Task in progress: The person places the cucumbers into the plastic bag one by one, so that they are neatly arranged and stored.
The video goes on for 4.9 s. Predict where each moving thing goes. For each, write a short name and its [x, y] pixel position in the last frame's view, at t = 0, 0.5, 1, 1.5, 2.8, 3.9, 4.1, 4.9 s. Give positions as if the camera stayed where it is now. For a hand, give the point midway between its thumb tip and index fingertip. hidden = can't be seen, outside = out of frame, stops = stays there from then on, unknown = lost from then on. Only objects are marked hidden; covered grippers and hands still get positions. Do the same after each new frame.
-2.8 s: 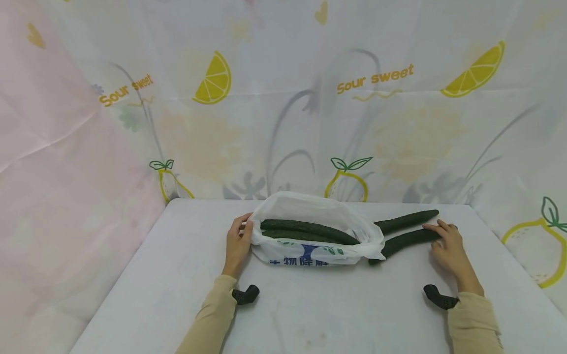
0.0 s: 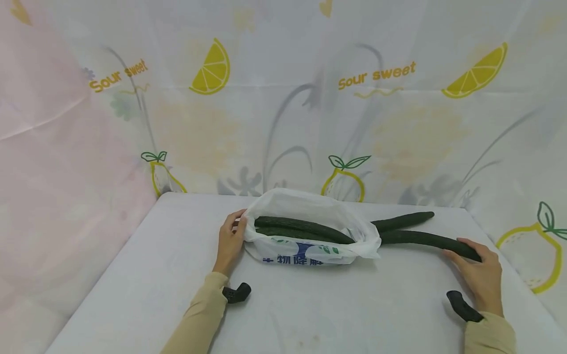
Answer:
curved dark green cucumber: [426, 239] [433, 236] [440, 227] [428, 220] [385, 204] [342, 205] [336, 206] [318, 207]
right hand: [450, 245] [459, 244] [465, 241] [452, 234] [412, 212] [366, 212] [361, 212] [341, 211]

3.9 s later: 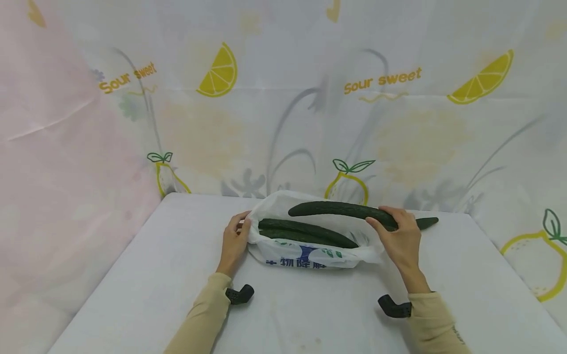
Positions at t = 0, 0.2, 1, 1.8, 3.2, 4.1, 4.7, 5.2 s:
curved dark green cucumber: [346, 208] [340, 209] [321, 210] [311, 209] [313, 217] stops
right hand: [370, 216] [364, 216] [344, 214] [334, 213] [333, 223] [334, 224] [333, 226] [346, 220]

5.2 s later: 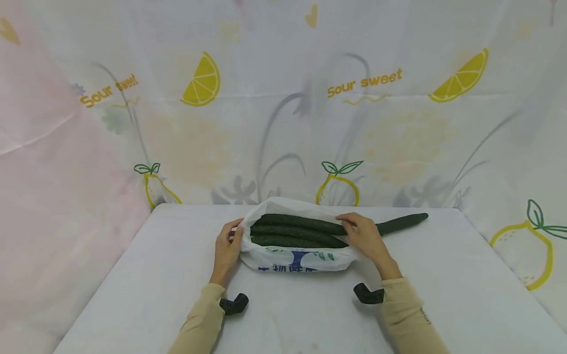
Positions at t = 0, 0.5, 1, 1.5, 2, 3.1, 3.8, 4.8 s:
straighter dark green cucumber: [390, 226] [390, 226] [390, 226] [390, 226] [389, 225] [400, 236] [411, 237] [418, 226]
right hand: [335, 221] [378, 214] [386, 227] [421, 218] [414, 220] [417, 236] [432, 241] [441, 235]

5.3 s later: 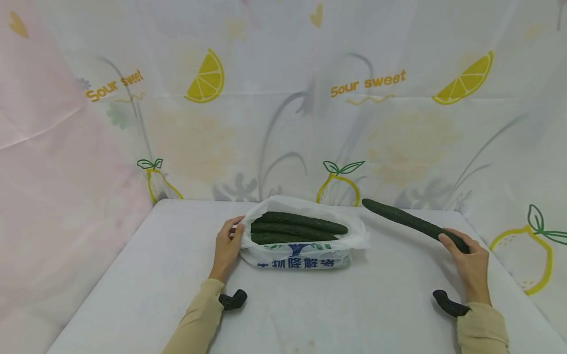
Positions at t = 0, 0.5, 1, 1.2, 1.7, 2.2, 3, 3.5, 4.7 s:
straighter dark green cucumber: [416, 223] [405, 222] [393, 224] [386, 225] [372, 227] [360, 228] [346, 227] [337, 226] [322, 222]
right hand: [440, 233] [429, 231] [416, 230] [411, 230] [396, 231] [383, 230] [368, 229] [360, 226] [342, 221]

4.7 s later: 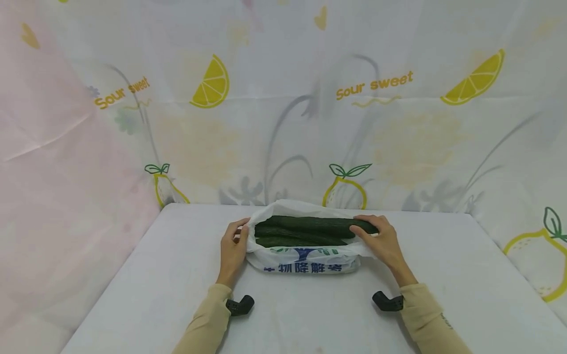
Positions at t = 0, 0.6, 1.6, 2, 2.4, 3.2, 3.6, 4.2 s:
straighter dark green cucumber: [329, 225] [314, 224] [306, 225] stops
right hand: [349, 224] [334, 224] [330, 228] [329, 228] [327, 229] [332, 232] stops

